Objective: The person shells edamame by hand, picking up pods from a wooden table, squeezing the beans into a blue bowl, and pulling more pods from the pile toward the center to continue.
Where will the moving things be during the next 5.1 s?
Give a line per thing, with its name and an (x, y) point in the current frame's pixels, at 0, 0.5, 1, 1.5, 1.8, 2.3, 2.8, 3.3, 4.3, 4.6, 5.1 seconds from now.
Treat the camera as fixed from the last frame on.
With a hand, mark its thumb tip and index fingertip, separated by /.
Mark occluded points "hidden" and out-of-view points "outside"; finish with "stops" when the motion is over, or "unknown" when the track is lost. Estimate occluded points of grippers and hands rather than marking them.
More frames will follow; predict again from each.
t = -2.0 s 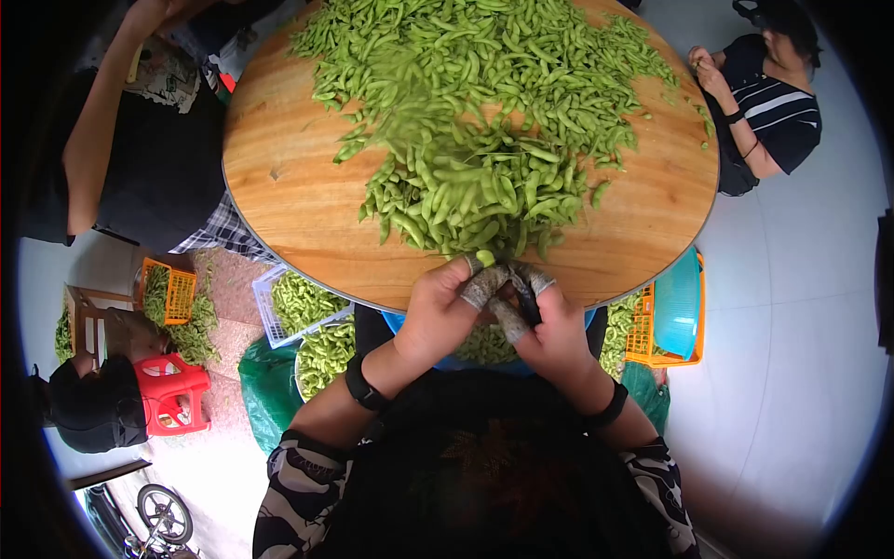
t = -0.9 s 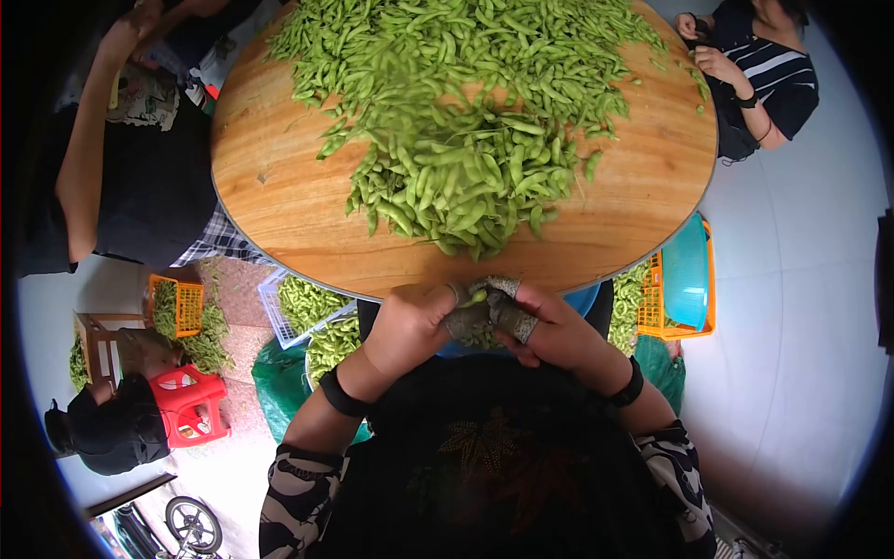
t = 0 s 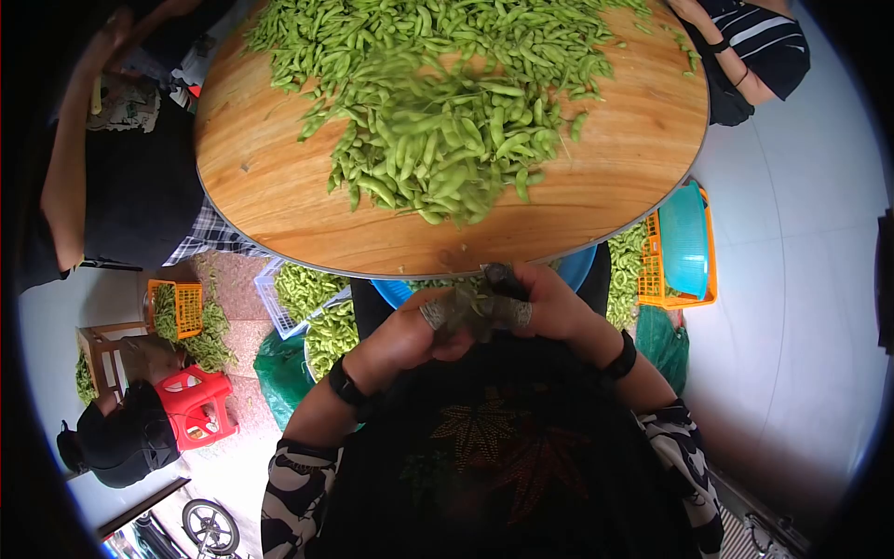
green edamame pod: (478, 298) (462, 278) (463, 270) (465, 266) (470, 270) (469, 275) (467, 285) (385, 284) hidden hidden hidden
left hand: (465, 294)/(483, 315) (465, 304)/(469, 298) (441, 275)/(455, 309) (447, 264)/(452, 312) (454, 275)/(453, 301) (451, 281)/(446, 275) (448, 290)/(454, 292) (369, 282)/(375, 287) (440, 266)/(452, 262) (452, 293)/(454, 281) (445, 288)/(452, 282)
right hand: (485, 310)/(478, 305) (474, 296)/(470, 294) (470, 276)/(470, 283) (475, 268)/(472, 272) (476, 280)/(465, 267) (474, 288)/(482, 271) (469, 303)/(490, 288) (495, 296)/(498, 278) (465, 292)/(487, 266) (473, 280)/(488, 263) (480, 286)/(475, 252)

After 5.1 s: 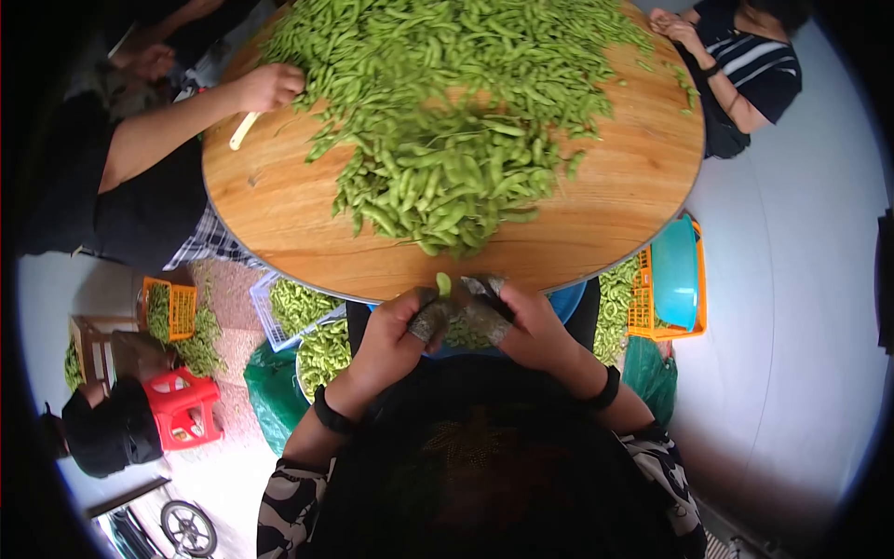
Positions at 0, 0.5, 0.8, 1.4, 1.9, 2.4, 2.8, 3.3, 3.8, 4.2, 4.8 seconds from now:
green edamame pod: (444, 285) (444, 288) (450, 291) (458, 287) (500, 290) (475, 307) (477, 299) (351, 274) hidden hidden hidden
left hand: (440, 317)/(446, 312) (437, 323)/(437, 311) (438, 314)/(440, 309) (446, 325)/(436, 317) (483, 316)/(481, 312) (462, 300)/(478, 314) (470, 316)/(475, 307) (340, 305)/(341, 276) (432, 307)/(438, 289) (453, 312)/(460, 307) (443, 320)/(447, 309)
right hand: (472, 316)/(469, 285) (469, 327)/(450, 304) (468, 316)/(451, 306) (473, 322)/(469, 310) (515, 294)/(509, 277) (488, 304)/(492, 290) (494, 291)/(491, 281) (542, 244)/(538, 218) (496, 310)/(486, 290) (492, 321)/(476, 298) (480, 325)/(455, 298)

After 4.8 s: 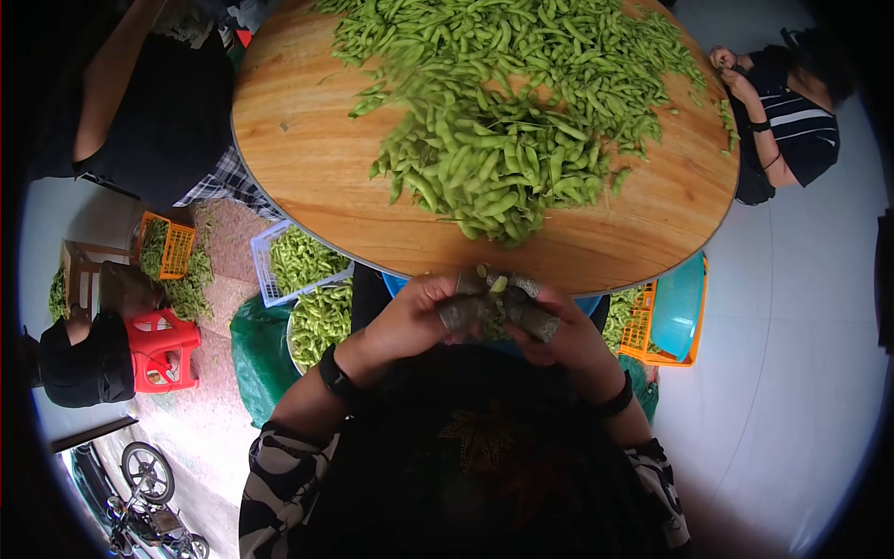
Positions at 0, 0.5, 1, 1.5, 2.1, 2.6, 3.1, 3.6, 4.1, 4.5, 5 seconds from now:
green edamame pod: (497, 286) (496, 294) (500, 316) (486, 321) (487, 314) hidden hidden hidden hidden hidden hidden
green edamame pod: hidden hidden hidden hidden hidden hidden (426, 187) (486, 272) (488, 311) (491, 304) (494, 323)
left hand: (479, 307)/(484, 297) (490, 311)/(485, 302) (483, 344)/(486, 334) (464, 336)/(453, 333) (482, 330)/(492, 338) (331, 262)/(318, 258) (419, 206)/(406, 190) (480, 302)/(485, 290) (476, 334)/(476, 319) (481, 317)/(471, 314) (470, 348)/(478, 337)
right hand: (518, 319)/(494, 287) (511, 333)/(500, 307) (508, 331)/(524, 306) (512, 329)/(519, 304) (501, 338)/(503, 319) (484, 292)/(482, 259) (494, 327)/(498, 303) (502, 321)/(497, 278) (503, 340)/(481, 320) (503, 335)/(491, 313) (492, 340)/(508, 306)

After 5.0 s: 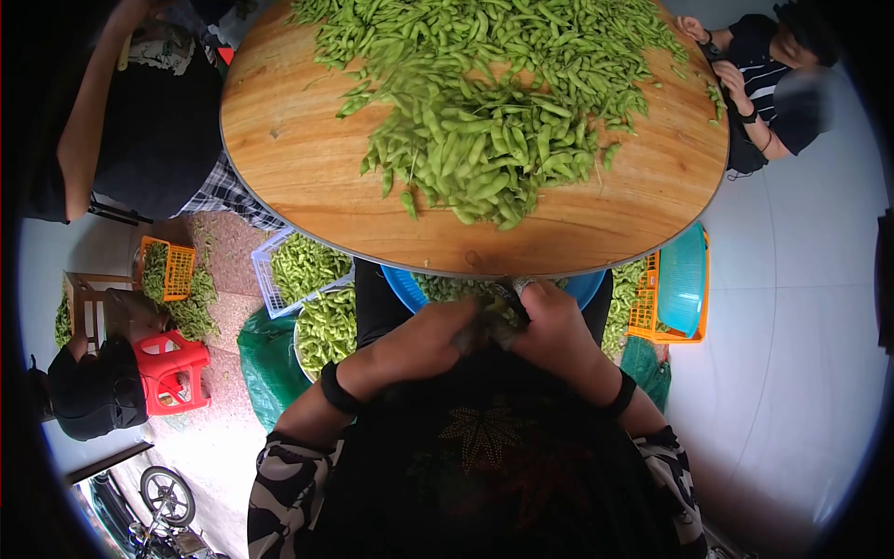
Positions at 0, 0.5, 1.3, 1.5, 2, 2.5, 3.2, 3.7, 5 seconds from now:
green edamame pod: (496, 305) (477, 307) hidden hidden hidden hidden hidden hidden hidden
green edamame pod: hidden hidden hidden hidden (474, 276) (475, 269) (478, 277) (513, 277) (493, 274)
left hand: (474, 332)/(482, 321) (449, 324)/(451, 321) (324, 255)/(303, 251) (399, 223)/(389, 216) (462, 297)/(471, 291) (470, 293)/(475, 287) (475, 289)/(471, 288) (499, 285)/(499, 284) (489, 275)/(501, 285)
right hand: (496, 322)/(509, 286) (502, 310)/(508, 287) (479, 322)/(486, 299) (484, 321)/(491, 302) (485, 295)/(486, 279) (497, 298)/(485, 261) (498, 302)/(484, 281) (517, 281)/(521, 257) (506, 287)/(509, 263)

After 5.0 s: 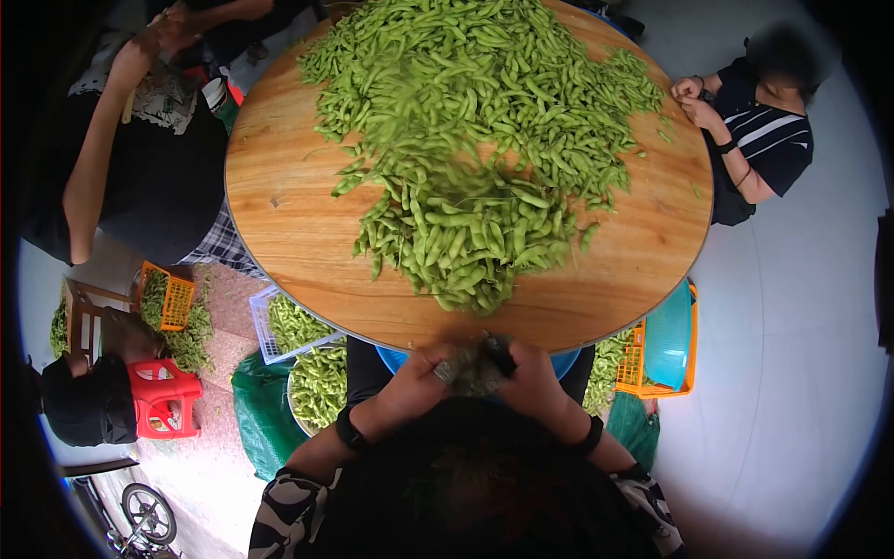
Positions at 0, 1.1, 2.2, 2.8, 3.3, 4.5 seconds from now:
green edamame pod: hidden (498, 333) (476, 354) (480, 364) (471, 370) hidden
left hand: (465, 359)/(476, 368) (487, 348)/(494, 346) (466, 359)/(463, 356) (463, 391)/(471, 380) (464, 385)/(464, 380) (463, 360)/(473, 338)
right hand: (481, 369)/(485, 347) (514, 354)/(520, 319) (498, 374)/(478, 354) (489, 377)/(496, 350) (483, 369)/(489, 351) (513, 333)/(511, 323)

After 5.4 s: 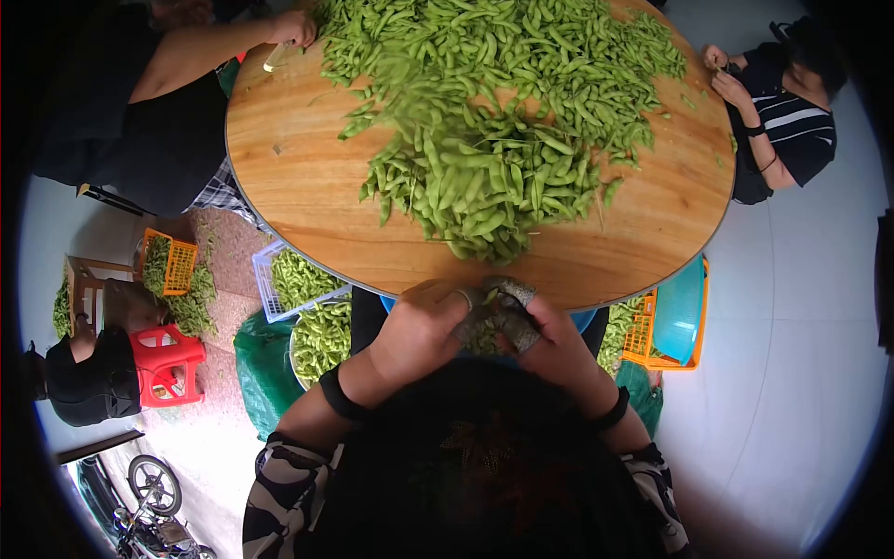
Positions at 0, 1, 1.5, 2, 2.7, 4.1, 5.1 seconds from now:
green edamame pod: (492, 296) (490, 314) (427, 315) hidden hidden hidden hidden
green edamame pod: hidden hidden hidden (501, 256) (494, 278) (489, 310) (470, 308)
left hand: (473, 309)/(474, 298) (476, 332)/(481, 335) (406, 344)/(425, 320) (444, 332)/(456, 313) (489, 304)/(499, 297) (476, 345)/(479, 341) (446, 333)/(451, 345)
right hand: (505, 327)/(492, 287) (498, 325)/(511, 291) (500, 335)/(506, 306) (515, 283)/(528, 266) (517, 320)/(509, 280) (505, 329)/(500, 300) (486, 345)/(494, 316)

